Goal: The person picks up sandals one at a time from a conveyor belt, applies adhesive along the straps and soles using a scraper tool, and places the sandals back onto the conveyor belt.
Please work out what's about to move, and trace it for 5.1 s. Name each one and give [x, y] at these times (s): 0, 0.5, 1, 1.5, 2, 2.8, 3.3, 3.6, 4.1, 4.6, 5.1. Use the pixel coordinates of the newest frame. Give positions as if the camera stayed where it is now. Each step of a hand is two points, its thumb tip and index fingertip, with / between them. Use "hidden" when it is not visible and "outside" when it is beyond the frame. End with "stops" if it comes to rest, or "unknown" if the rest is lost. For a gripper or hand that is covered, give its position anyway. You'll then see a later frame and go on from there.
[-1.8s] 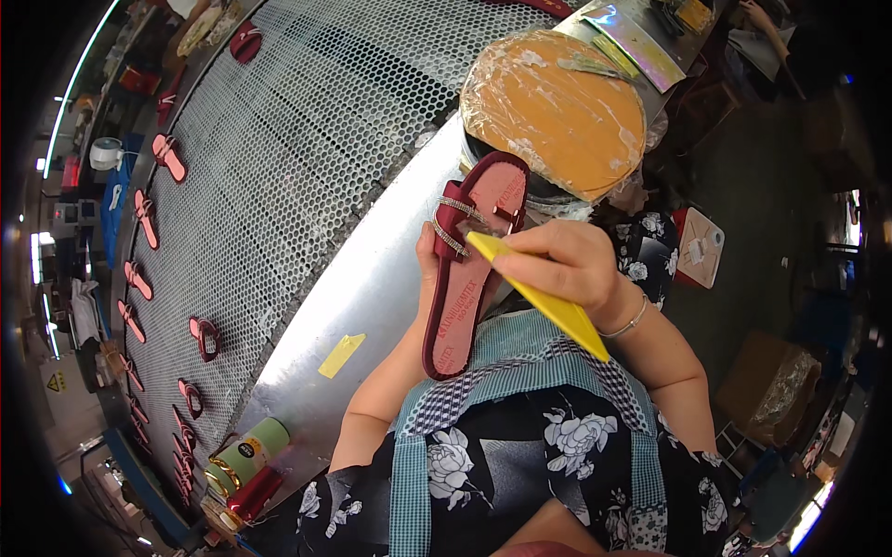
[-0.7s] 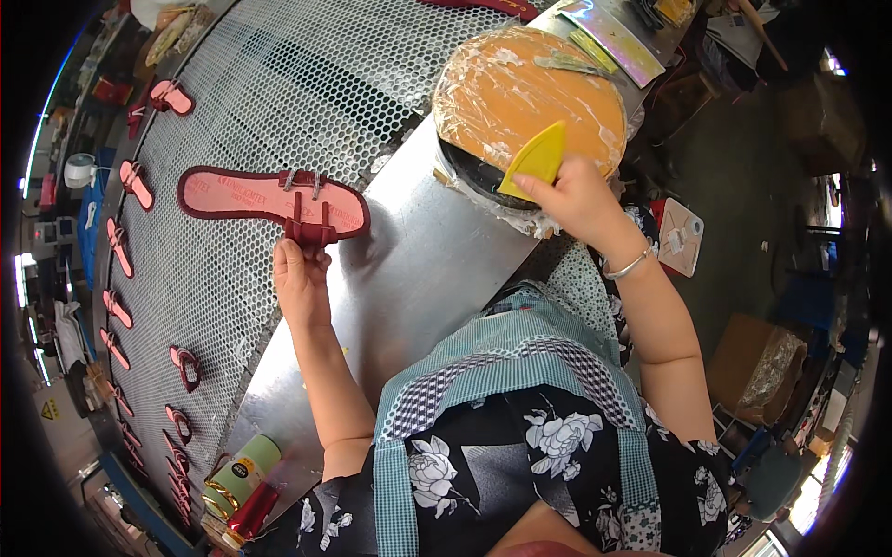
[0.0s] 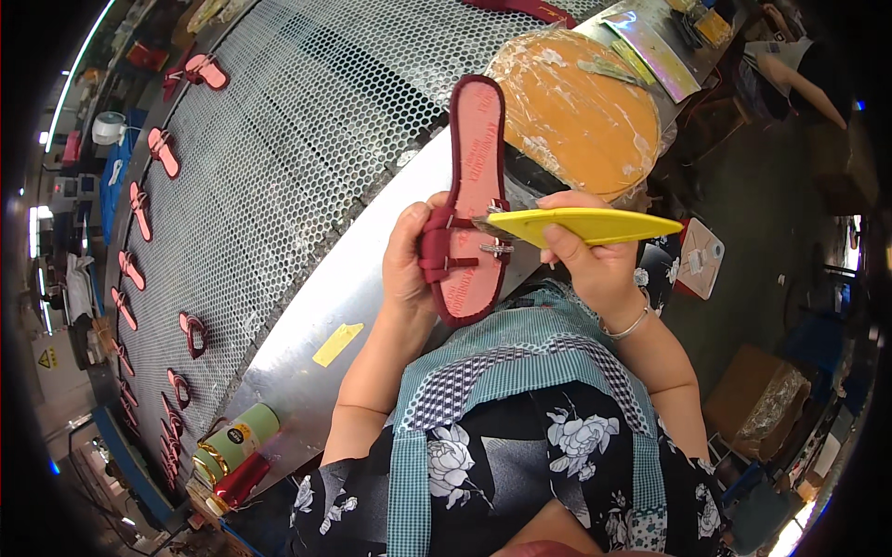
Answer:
yellow scraper tool: [583, 226] [537, 283] [565, 218] [535, 285] [514, 298] [500, 370] [565, 282] [644, 182] [648, 105] [662, 106] [661, 103]
burgundy sandal with pink sole: [472, 202] [476, 199] [489, 203] [481, 192] [451, 259] [459, 235] [450, 199] [226, 218] [243, 199] stops
burgundy sandal with pink sole: [521, 7] [521, 7] [521, 7] [521, 7] [521, 7] [521, 7] [521, 7] [521, 7] [521, 7] [454, 24] [432, 133]
left hand: [417, 204]/[452, 198] [431, 199]/[462, 195] [444, 207]/[471, 207] [435, 190]/[464, 185] [398, 275]/[432, 270] [404, 240]/[446, 231] [396, 201]/[424, 196] [206, 233]/[217, 229] [355, 24]/[360, 21] [459, 10]/[423, 19] [353, 115]/[398, 76]
right hand: [548, 231]/[541, 204] [500, 279]/[492, 265] [533, 221]/[527, 200] [511, 277]/[495, 261] [480, 301]/[472, 276] [482, 355]/[458, 347] [539, 271]/[526, 251] [608, 178]/[609, 156] [622, 107]/[619, 84] [647, 107]/[640, 93] [651, 109]/[645, 115]

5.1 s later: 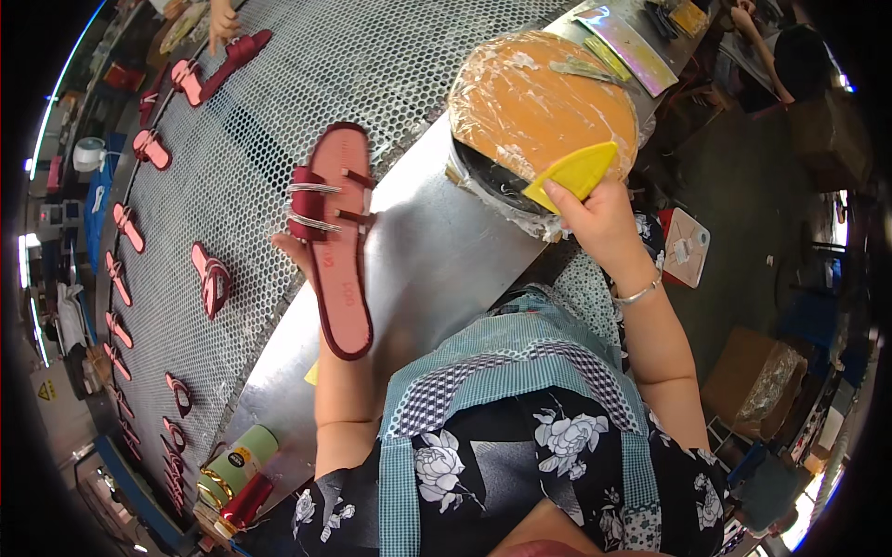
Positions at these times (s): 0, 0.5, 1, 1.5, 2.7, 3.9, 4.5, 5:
yellow scraper tool: [571, 174] [592, 241] [619, 243] [664, 147] [606, 271] [596, 228] [579, 151] [616, 141]
burgundy sandal with pink sole: [336, 237] [468, 257] [491, 250] [504, 239] [498, 242] [474, 259] [310, 167] [443, 168]
left hand: [264, 241]/[306, 179] [423, 219]/[486, 203] [470, 197]/[523, 184] [511, 166]/[552, 159] [471, 179]/[534, 174] [437, 213]/[495, 197] [304, 182]/[329, 160] [401, 152]/[438, 145]
right hand: [554, 186]/[554, 187] [561, 245]/[551, 216] [577, 238]/[584, 214] [638, 143]/[624, 124] [577, 262]/[572, 233] [562, 219]/[560, 195] [575, 156]/[575, 143] [601, 143]/[590, 143]

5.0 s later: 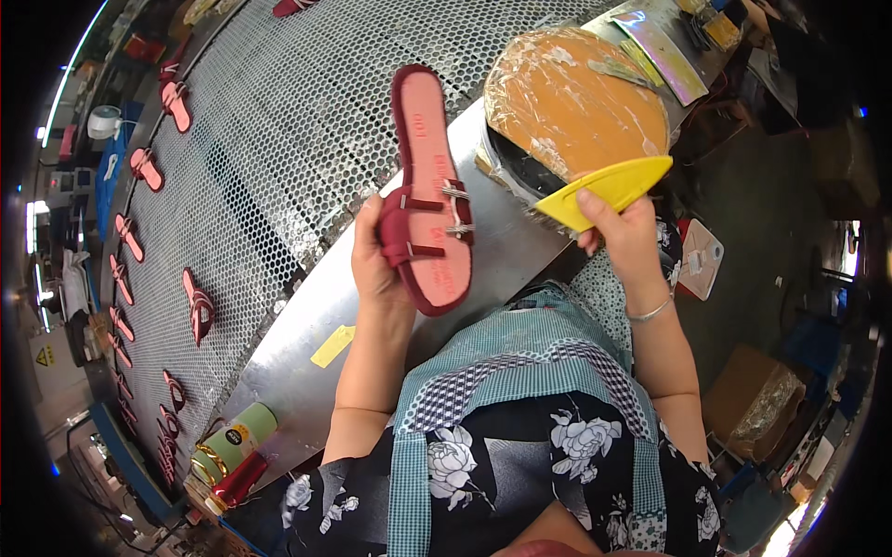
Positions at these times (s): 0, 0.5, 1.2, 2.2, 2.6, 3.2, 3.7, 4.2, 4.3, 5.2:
yellow scraper tool: [602, 189] [612, 240] [597, 277] [597, 213] [650, 206] [698, 124] [707, 55] [689, 32] [693, 50] [810, 336]
burgundy sandal with pink sole: [428, 192] [508, 208] [502, 198] [508, 199] [431, 177] [217, 266] stops
burgundy sandal with pink sole: hidden hidden hidden outside outside outside outside outside outside [507, 335]
left hand: [369, 198]/[409, 189] [456, 211]/[485, 217] [451, 200]/[478, 200] [457, 203]/[497, 207] [363, 184]/[401, 180] [170, 177]/[182, 173] outside outside outside [632, 389]/[582, 345]
right hand: [583, 193]/[573, 188] [577, 242]/[572, 213] [551, 275]/[552, 253] [571, 214]/[558, 194] [627, 203]/[615, 181] [680, 120]/[666, 102] [694, 48]/[679, 32] [667, 24]/[655, 11] [669, 41]/[657, 27] [806, 346]/[805, 324]

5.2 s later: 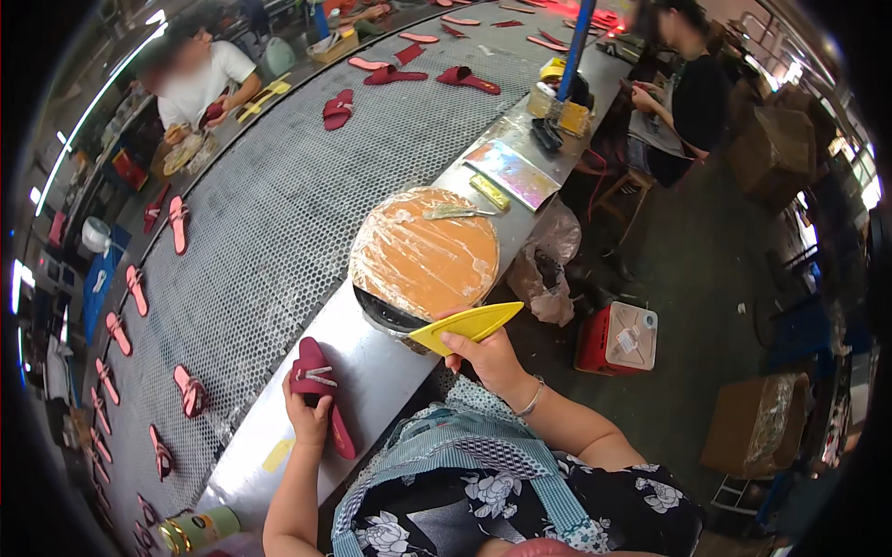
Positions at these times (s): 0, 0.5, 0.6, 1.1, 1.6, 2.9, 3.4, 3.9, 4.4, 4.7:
yellow scraper tool: [464, 327] [437, 305] [423, 303] [301, 290] [282, 250] [336, 244] [328, 244] [345, 216] [336, 235] [352, 229]
burgundy sandal with pink sole: [321, 395] [317, 376] [308, 377] [269, 387] [273, 354] [302, 316] [339, 311] [353, 297] [357, 288] [357, 299]
left hand: [335, 396]/[306, 370] [320, 369]/[301, 347] [305, 368]/[290, 350] [241, 377]/[231, 361] [254, 347]/[234, 331] [256, 274]/[281, 266] [285, 261]/[315, 257] [299, 245]/[332, 241] [303, 234]/[337, 231] [308, 251]/[339, 248]
right hand: [447, 335]/[439, 319] [421, 315]/[415, 300] [405, 313]/[402, 297] [286, 300]/[290, 287] [269, 258]/[273, 251] [328, 255]/[331, 252] [319, 247]/[318, 241] [334, 219]/[335, 212] [327, 241]/[322, 231] [342, 232]/[341, 227]

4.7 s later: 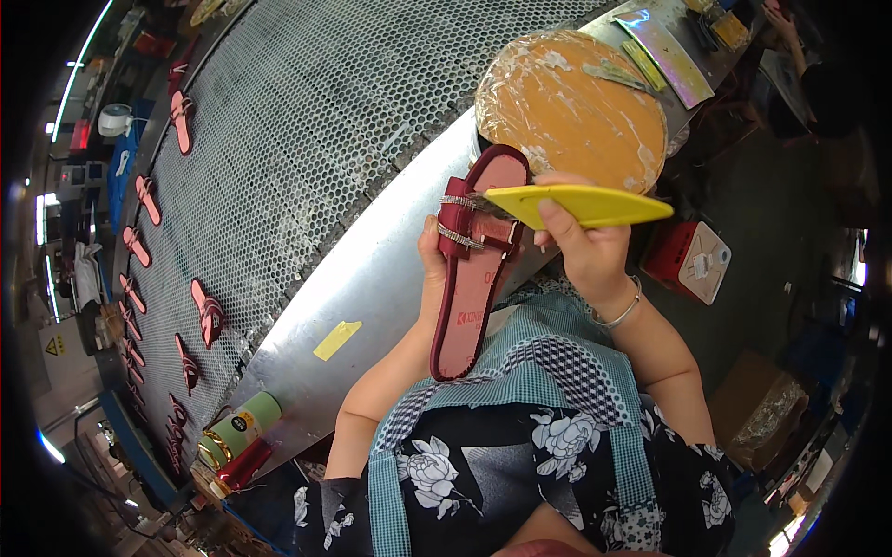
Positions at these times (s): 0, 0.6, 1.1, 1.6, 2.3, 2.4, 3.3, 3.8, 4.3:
yellow scraper tool: [576, 206] [521, 314] [576, 185] [591, 188] [556, 279] [600, 255] [628, 256] [612, 316] [695, 192]
burgundy sandal with pink sole: [474, 262] [467, 255] [319, 183] [410, 203] [480, 209] [492, 198] [508, 177] [532, 183] [280, 211]
left hand: [417, 213]/[491, 205] [407, 214]/[477, 197] [308, 213]/[329, 190] [350, 210]/[382, 201] [442, 213]/[463, 213] [471, 183]/[492, 185] [487, 159]/[512, 155] [483, 197]/[509, 198] [220, 252]/[235, 246]
right hand: [543, 206]/[535, 183] [500, 307]/[478, 291] [567, 190]/[563, 177] [566, 199]/[561, 203] [520, 275]/[517, 256] [561, 258]/[561, 233] [593, 255]/[586, 234] [576, 312]/[566, 304] [678, 191]/[660, 165]

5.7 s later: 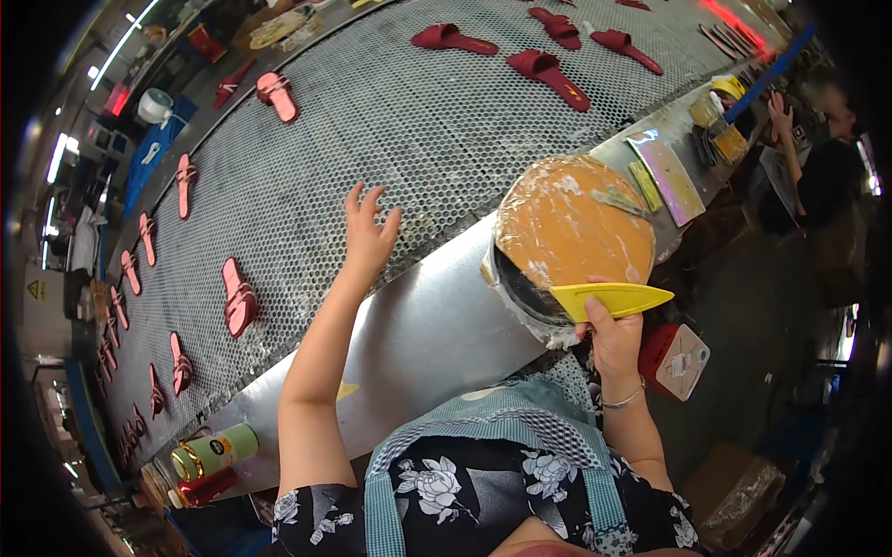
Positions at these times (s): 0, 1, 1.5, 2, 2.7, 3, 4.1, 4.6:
yellow scraper tool: [609, 299] [677, 182] [681, 235] [672, 293] [623, 253] [630, 233] [662, 243] [677, 215]
burgundy sandal with pink sole: [548, 77] [537, 50] [472, 129] [479, 307] [476, 273] [496, 270] [585, 269] [602, 260]
left hand: [397, 208]/[387, 193] [535, 52]/[517, 47] [475, 120]/[462, 109] [500, 344]/[478, 305] [448, 248]/[474, 225] [466, 234]/[495, 220] [578, 218]/[603, 222] [598, 209]/[618, 213]
right hand: [589, 299]/[589, 279] [668, 180]/[664, 172] [669, 233]/[664, 219] [656, 295]/[649, 277] [617, 254]/[615, 243] [617, 240]/[615, 236] [645, 237]/[644, 222] [664, 213]/[657, 202]

